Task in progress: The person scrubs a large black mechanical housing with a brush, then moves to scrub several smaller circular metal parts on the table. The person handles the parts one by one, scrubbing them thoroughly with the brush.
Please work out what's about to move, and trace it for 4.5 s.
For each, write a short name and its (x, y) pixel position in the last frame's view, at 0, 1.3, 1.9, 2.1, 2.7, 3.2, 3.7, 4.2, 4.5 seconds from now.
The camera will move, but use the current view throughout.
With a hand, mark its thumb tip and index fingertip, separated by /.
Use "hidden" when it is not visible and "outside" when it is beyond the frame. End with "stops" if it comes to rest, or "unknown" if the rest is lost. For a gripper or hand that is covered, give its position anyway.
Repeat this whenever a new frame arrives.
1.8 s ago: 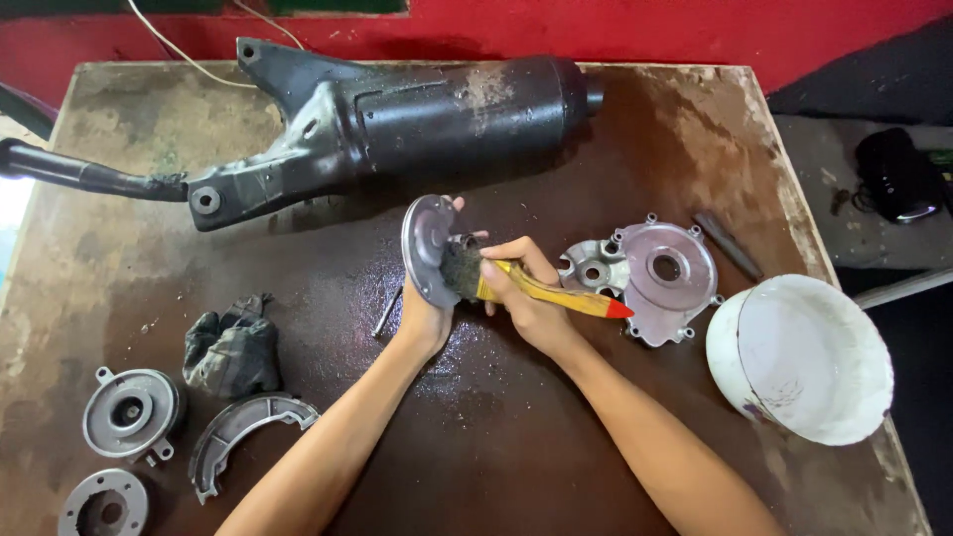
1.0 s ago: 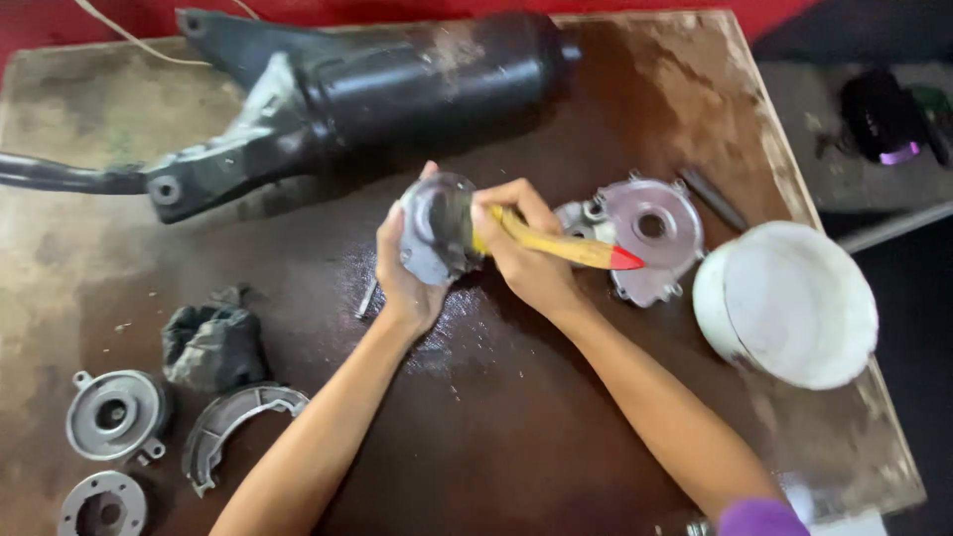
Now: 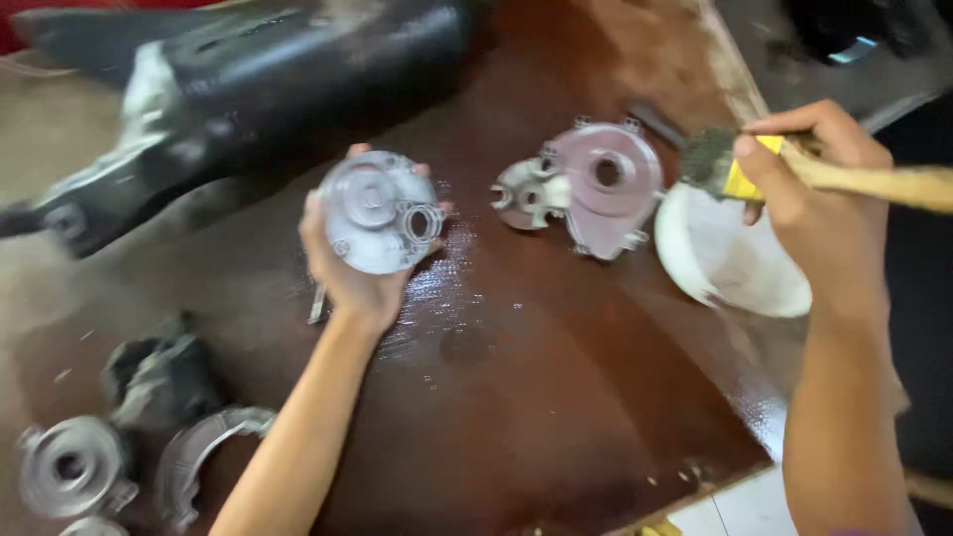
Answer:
yellow brush with red tip: (826, 174) (466, 212) (480, 218) (480, 210) (468, 237) (470, 239) (474, 223) (475, 220) (475, 214)
left hand: (309, 192)/(366, 145) (308, 193)/(351, 141) (321, 203)/(352, 146) (319, 200)/(353, 146) (316, 203)/(352, 146) (320, 204)/(352, 144) (321, 206)/(353, 146) (325, 208)/(353, 148) (330, 214)/(359, 150)
right hand: (728, 148)/(735, 141) (384, 211)/(385, 200) (416, 201)/(413, 189) (410, 201)/(406, 193) (409, 206)/(402, 197) (401, 214)/(396, 201) (413, 199)/(408, 193) (413, 193)/(407, 186) (420, 193)/(411, 186)

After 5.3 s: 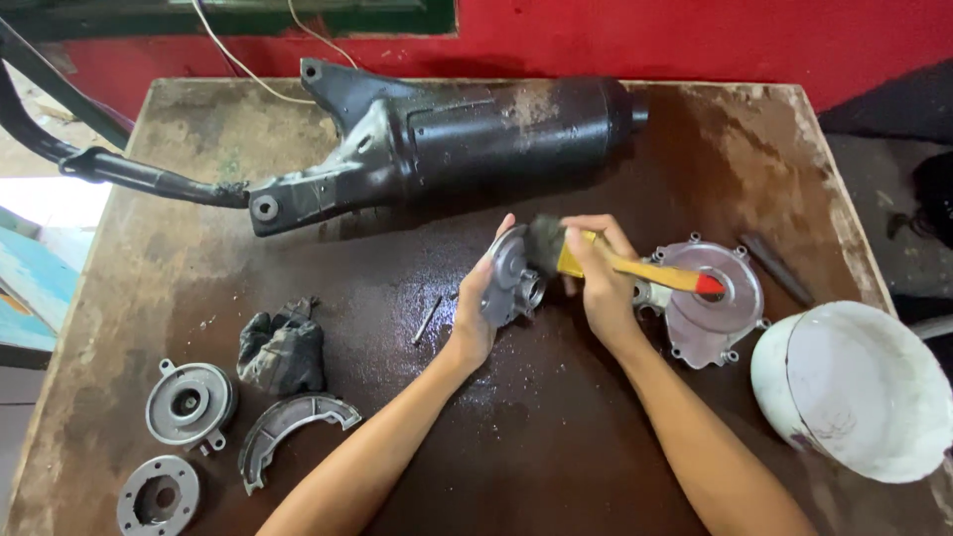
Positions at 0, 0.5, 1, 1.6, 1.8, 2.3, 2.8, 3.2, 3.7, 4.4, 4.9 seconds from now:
yellow brush with red tip: (622, 266) (615, 273) (604, 283) (610, 283) (613, 272) (609, 281) (603, 288) (608, 299) (613, 291) (624, 271) (624, 269)
right hand: (560, 247)/(551, 246) (553, 251)/(542, 248) (537, 267)/(538, 259) (544, 257)/(552, 253) (538, 258)/(544, 257) (540, 261)/(542, 260) (548, 264)/(551, 258) (550, 269)/(553, 265) (557, 262)/(559, 263) (561, 254)/(561, 254) (562, 252)/(557, 252)

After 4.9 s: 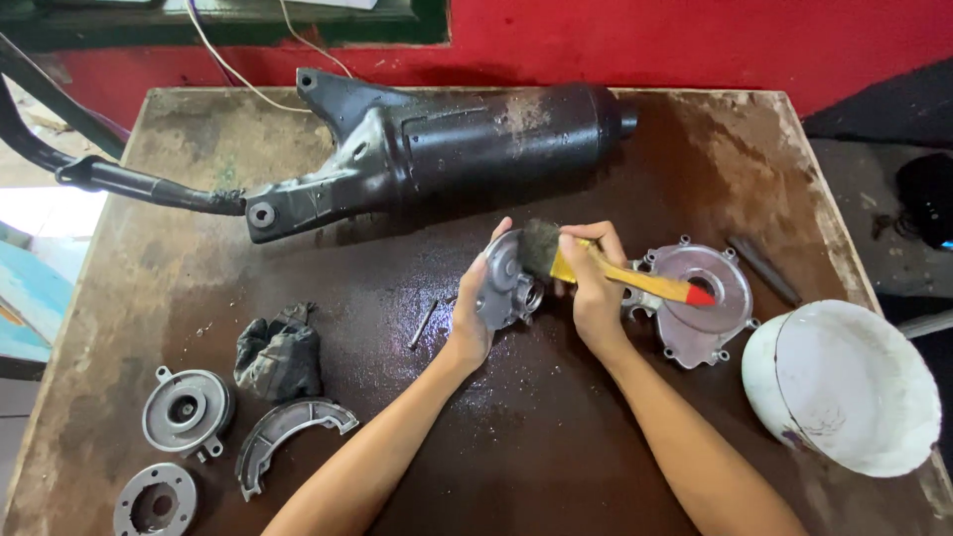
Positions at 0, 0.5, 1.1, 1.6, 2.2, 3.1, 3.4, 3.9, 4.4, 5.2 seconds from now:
yellow brush with red tip: (615, 272) (611, 279) (593, 303) (596, 299) (609, 283) (588, 310) (584, 314) (578, 319) (588, 312) (579, 324)
right hand: (555, 257)/(550, 256) (548, 264)/(546, 265) (548, 272)/(544, 273) (552, 265)/(549, 265) (552, 264)/(547, 263) (539, 275)/(535, 274) (540, 277)/(535, 277) (528, 283)/(525, 279) (539, 280)/(536, 274) (532, 285)/(528, 278)

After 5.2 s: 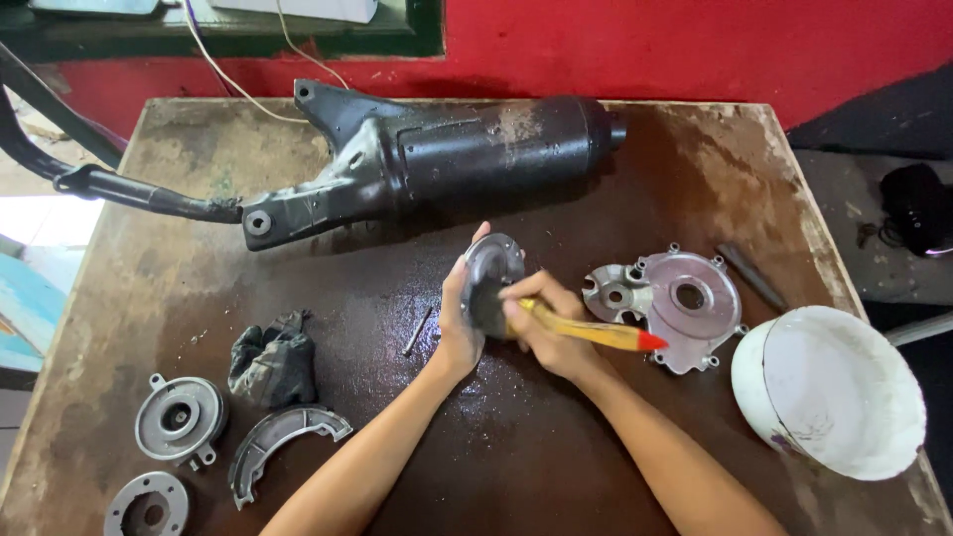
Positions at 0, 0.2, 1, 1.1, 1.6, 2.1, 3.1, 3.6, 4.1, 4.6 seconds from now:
yellow brush with red tip: (569, 328) (585, 312) (584, 309) (575, 311) (575, 320) (583, 315) (574, 319) (578, 315) (583, 315) (593, 293)
right hand: (523, 289)/(519, 283) (538, 271)/(534, 268) (536, 273)/(534, 266) (528, 276)/(525, 270) (528, 281)/(529, 276) (533, 275)/(537, 273) (526, 283)/(528, 281) (529, 278)/(528, 274) (535, 276)/(534, 269) (535, 270)/(533, 266)

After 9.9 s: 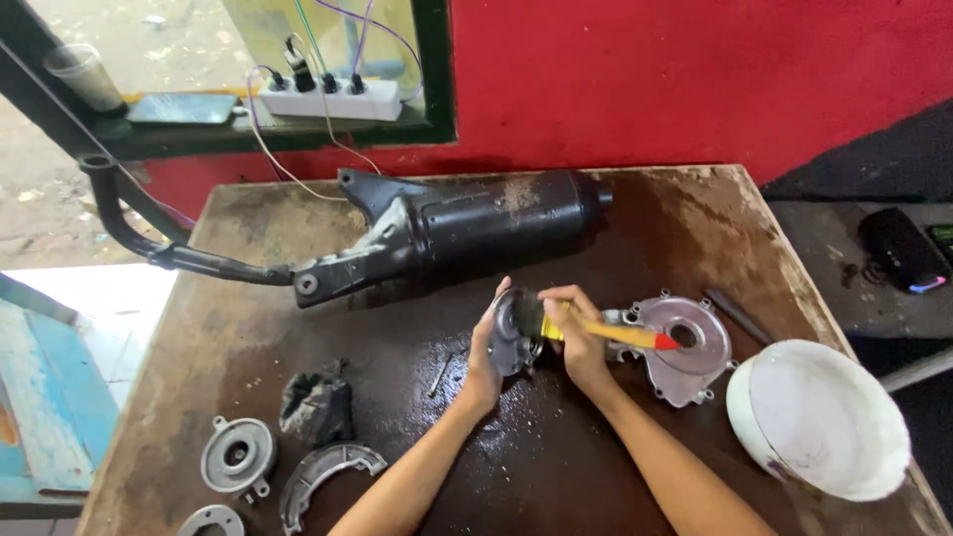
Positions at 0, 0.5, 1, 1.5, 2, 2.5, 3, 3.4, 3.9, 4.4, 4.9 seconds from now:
yellow brush with red tip: (596, 329) (582, 338) (582, 342) (578, 336) (584, 342) (585, 342) (590, 333) (581, 331) (587, 332) (587, 329) (584, 345)

